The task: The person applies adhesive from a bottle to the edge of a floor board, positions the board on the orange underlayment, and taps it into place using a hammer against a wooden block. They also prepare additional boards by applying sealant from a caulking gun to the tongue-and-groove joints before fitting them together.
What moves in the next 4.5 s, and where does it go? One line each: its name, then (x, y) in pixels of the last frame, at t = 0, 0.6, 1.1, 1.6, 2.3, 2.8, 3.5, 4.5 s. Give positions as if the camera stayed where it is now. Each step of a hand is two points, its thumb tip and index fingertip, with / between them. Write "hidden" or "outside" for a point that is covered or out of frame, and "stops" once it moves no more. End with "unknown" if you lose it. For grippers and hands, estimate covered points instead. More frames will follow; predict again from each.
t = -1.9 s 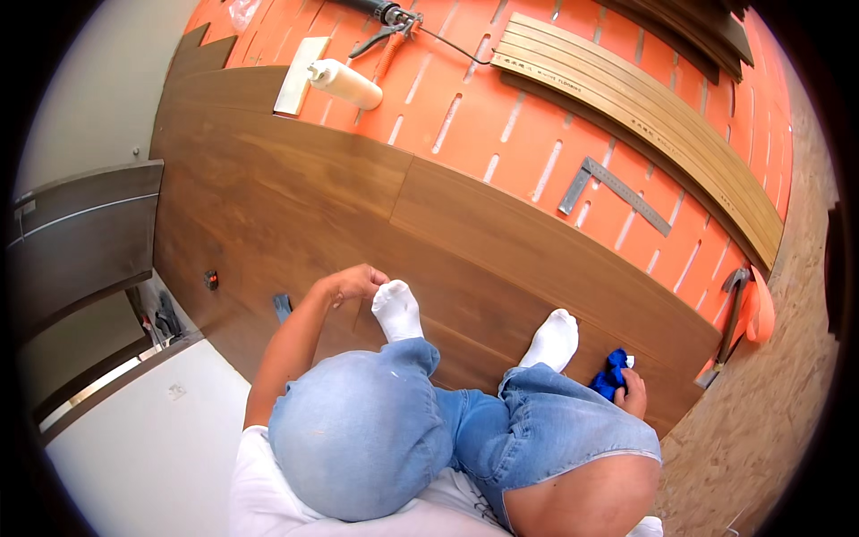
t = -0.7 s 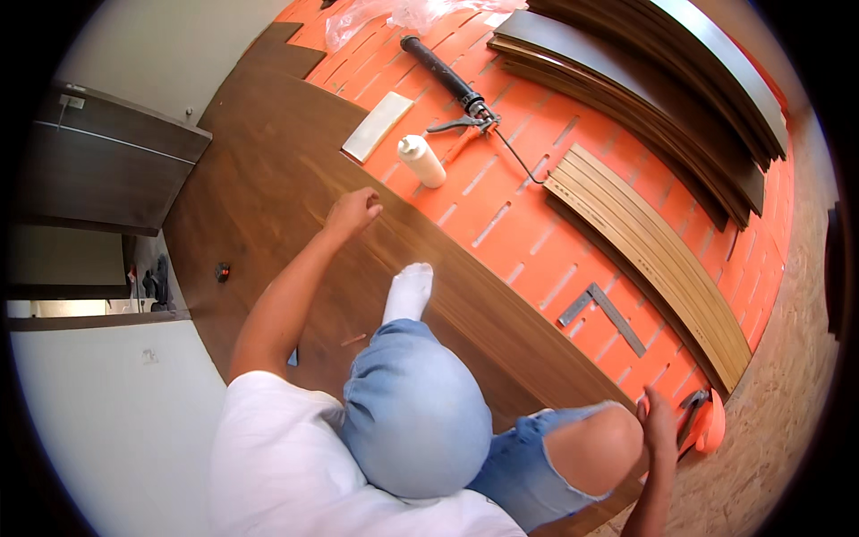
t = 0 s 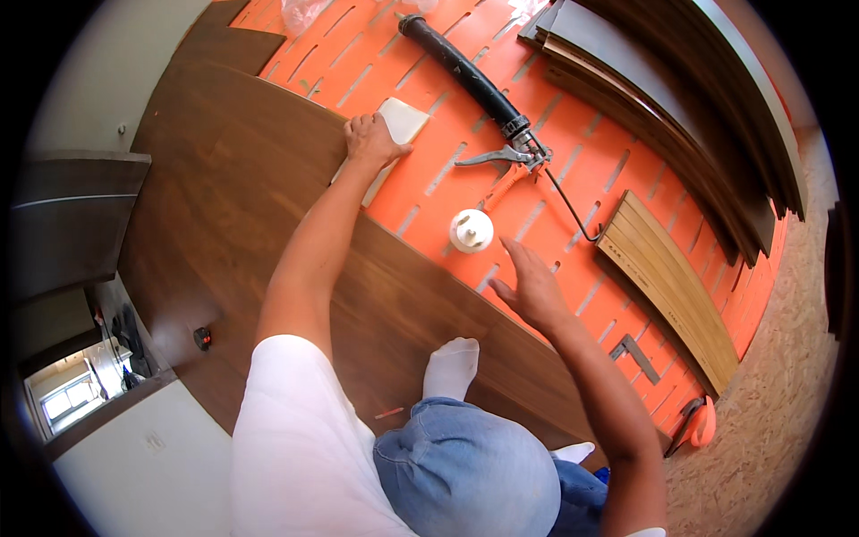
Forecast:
white tapping block: (381, 148) (383, 110) (369, 99) (357, 67) (377, 70) stops
white glue bottle: (471, 231) (476, 230) (536, 272) (540, 269) (567, 262) (504, 254) (489, 240) (414, 176)
left hand: (408, 148)/(375, 120) (392, 84)/(383, 96) (350, 62)/(371, 73) (348, 38)/(338, 56) (339, 106)/(339, 112) (384, 259)/(387, 248) (472, 233)/(499, 233) (322, 206)/(321, 202)
right hand: (497, 281)/(505, 243) (462, 248)/(488, 221) (514, 288)/(538, 265) (518, 288)/(537, 270) (577, 278)/(566, 267) (514, 278)/(519, 274) (535, 276)/(564, 222) (410, 182)/(425, 161)

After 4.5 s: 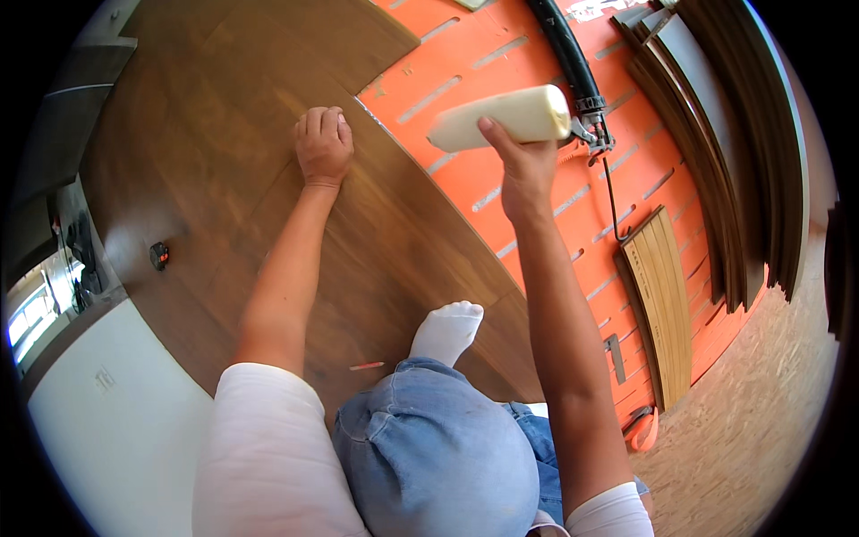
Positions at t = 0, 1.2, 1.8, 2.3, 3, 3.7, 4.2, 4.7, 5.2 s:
white glue bottle: (502, 119) (498, 160) (614, 352) (633, 412) (621, 455) (529, 446) (540, 452) stops
long wooden floor board with grooved underside: (663, 306) (663, 306) (663, 306) (663, 306) (663, 306) (663, 306) (668, 315) (680, 330) (681, 329)
left hand: (342, 117)/(341, 111) (340, 116)/(342, 110) (316, 107)/(316, 99) (315, 90)/(314, 78) (525, 113)/(538, 103) (629, 196)/(614, 183) (657, 203)/(634, 202) (668, 265)/(667, 238) (672, 254)/(666, 239)
right hand: (484, 123)/(503, 104) (492, 159)/(506, 146) (607, 352)/(613, 345) (629, 408)/(635, 406) (610, 453)/(633, 443) (516, 458)/(533, 442) (560, 432)/(568, 426) (638, 372)/(640, 370) (612, 367)/(619, 365)

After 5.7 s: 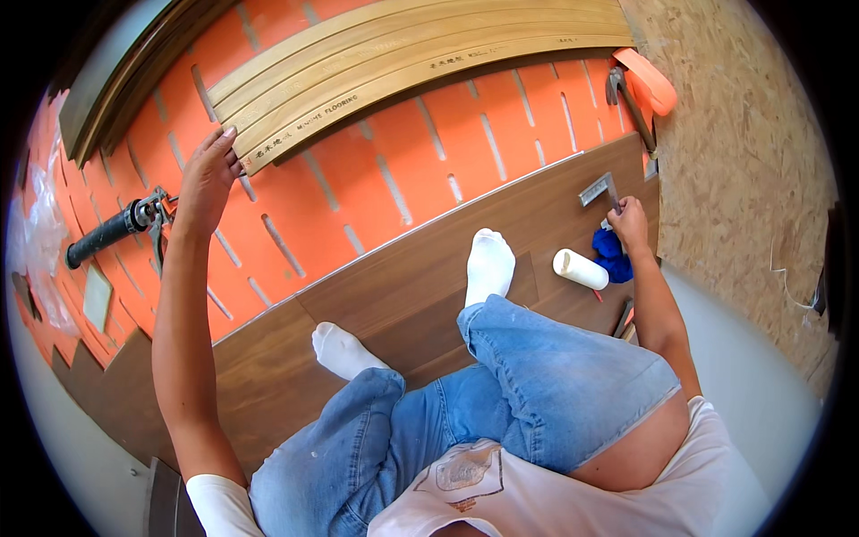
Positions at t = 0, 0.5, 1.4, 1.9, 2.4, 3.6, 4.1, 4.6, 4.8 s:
black caulking gun: (118, 227) (118, 227) (128, 219) (80, 265) (218, 332) (257, 289) (236, 284) (233, 246) (244, 244)
long wooden floor board with grooved underside: (416, 47) (397, 39) stops
left hand: (228, 127)/(246, 125) (244, 112)/(247, 124) (118, 202)/(117, 231) (64, 244)/(76, 229) (175, 300)/(201, 265) (225, 261)/(260, 242) (207, 240)/(245, 221) (203, 217)/(242, 198) (210, 211)/(251, 199)
right hand: (614, 209)/(622, 203) (615, 208)/(620, 204) (543, 208)/(540, 201) (424, 190)/(411, 137) (448, 267)/(420, 225) (466, 223)/(468, 200) (467, 250)/(448, 206) (461, 200)/(450, 185) (483, 216)/(467, 190)

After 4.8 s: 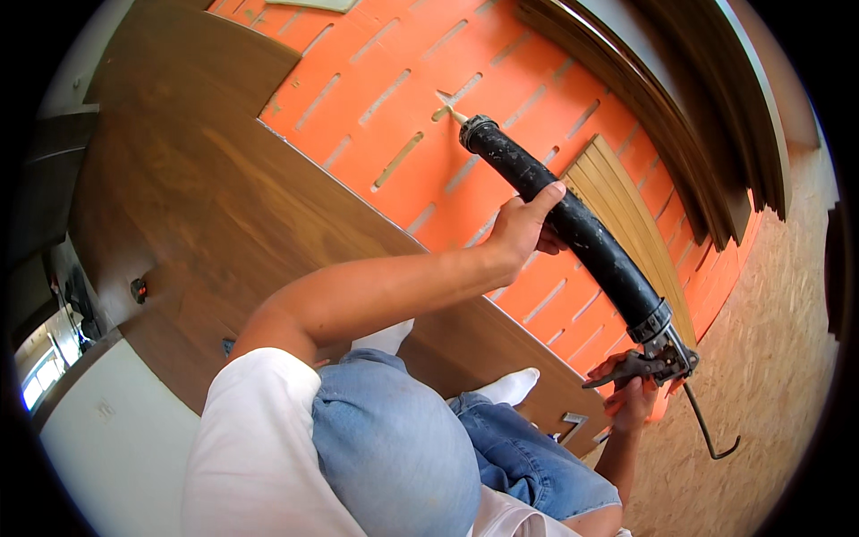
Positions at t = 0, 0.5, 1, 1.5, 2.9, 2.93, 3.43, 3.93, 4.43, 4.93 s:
black caulking gun: (615, 271) (620, 380) (605, 388) (584, 407) (592, 443) (591, 444) (580, 463) (586, 468) (651, 378) outside
left hand: (559, 186)/(566, 220) (603, 308)/(594, 338) (577, 317)/(568, 347) (547, 348)/(540, 371) (596, 389)/(574, 408) (594, 391)/(572, 410) (581, 413)/(558, 434) (582, 416)/(561, 443) (628, 322)/(628, 319) (319, 113)/(320, 110)
right hand: (636, 379)/(620, 360) (608, 480)/(598, 455) (596, 476)/(582, 462) (589, 493)/(574, 480) (551, 523)/(536, 514) (551, 525)/(536, 515) outside/(530, 536) (560, 473)/(553, 467) (604, 456)/(619, 427) (662, 158)/(651, 100)

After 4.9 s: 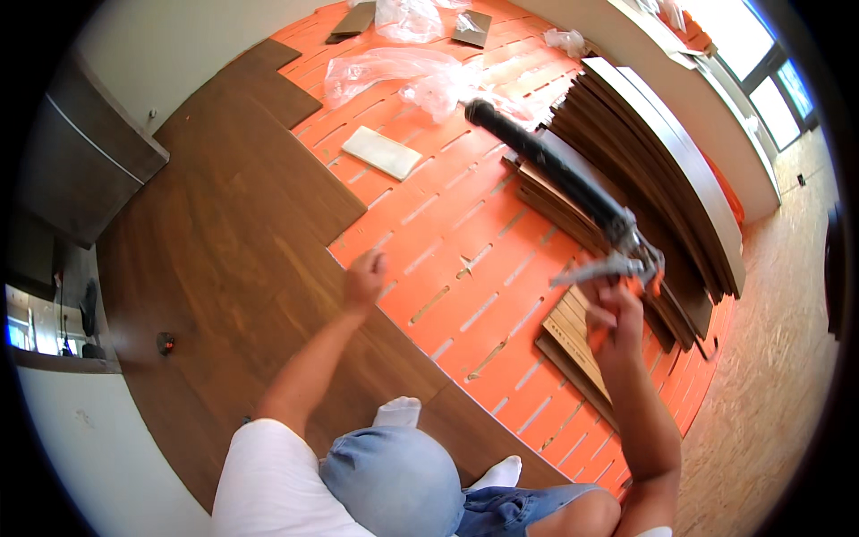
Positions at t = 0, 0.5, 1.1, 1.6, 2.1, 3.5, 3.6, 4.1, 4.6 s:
black caulking gun: (591, 192) (475, 98) (444, 101) stops
long wooden floor board with grooved underside: (577, 342) (577, 342) (577, 342) (577, 342) (577, 342) (694, 369) (701, 371) (517, 331) (508, 348)
left hand: (386, 260)/(386, 257) (357, 281)/(353, 275) (354, 282)/(351, 275) (349, 267)/(347, 261) (530, 291)/(531, 277) (613, 369)/(611, 347) (654, 370)/(659, 338) (495, 342)/(505, 345) (492, 366)/(497, 361)
right hand: (604, 293)/(599, 260) (477, 129)/(478, 121) (449, 158)/(447, 164) (560, 418)/(558, 414) (620, 423)/(619, 421) unknown

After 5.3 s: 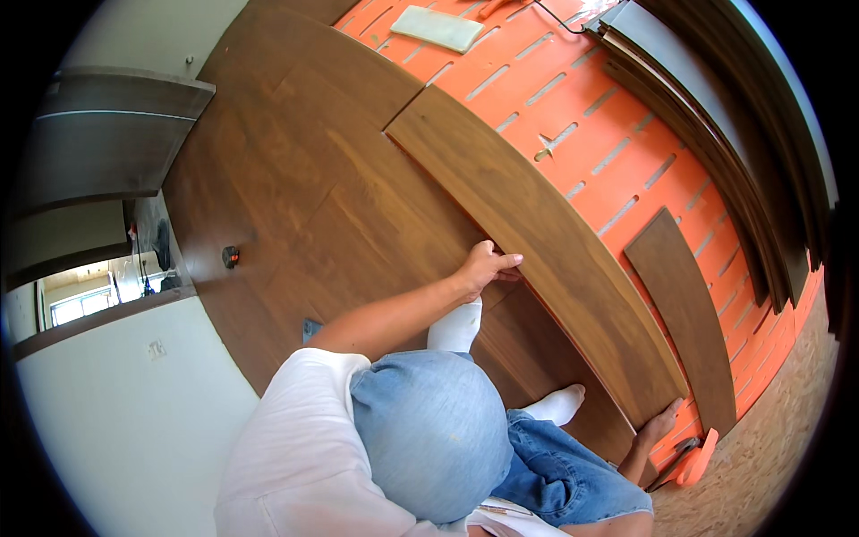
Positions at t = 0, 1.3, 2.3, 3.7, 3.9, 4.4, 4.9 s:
long wooden floor board with grooved underside: (553, 242) (543, 258) (549, 275) (541, 248) (538, 246) (537, 248) (539, 256)
claw hammer: (678, 459) (678, 459) (678, 459) (644, 229) (611, 202) (606, 198) (600, 200)
left hand: (520, 253)/(520, 252) (508, 236)/(502, 226) (498, 252)/(495, 233) (501, 260)/(498, 248) (506, 262)/(502, 250) (506, 260)/(502, 249) (512, 270)/(509, 252)
right hand: (681, 400)/(667, 393) (654, 386)/(648, 391) (660, 410)/(656, 420) (650, 248)/(655, 244) (617, 221)/(622, 216) (617, 213)/(619, 211) (613, 215)/(612, 212)

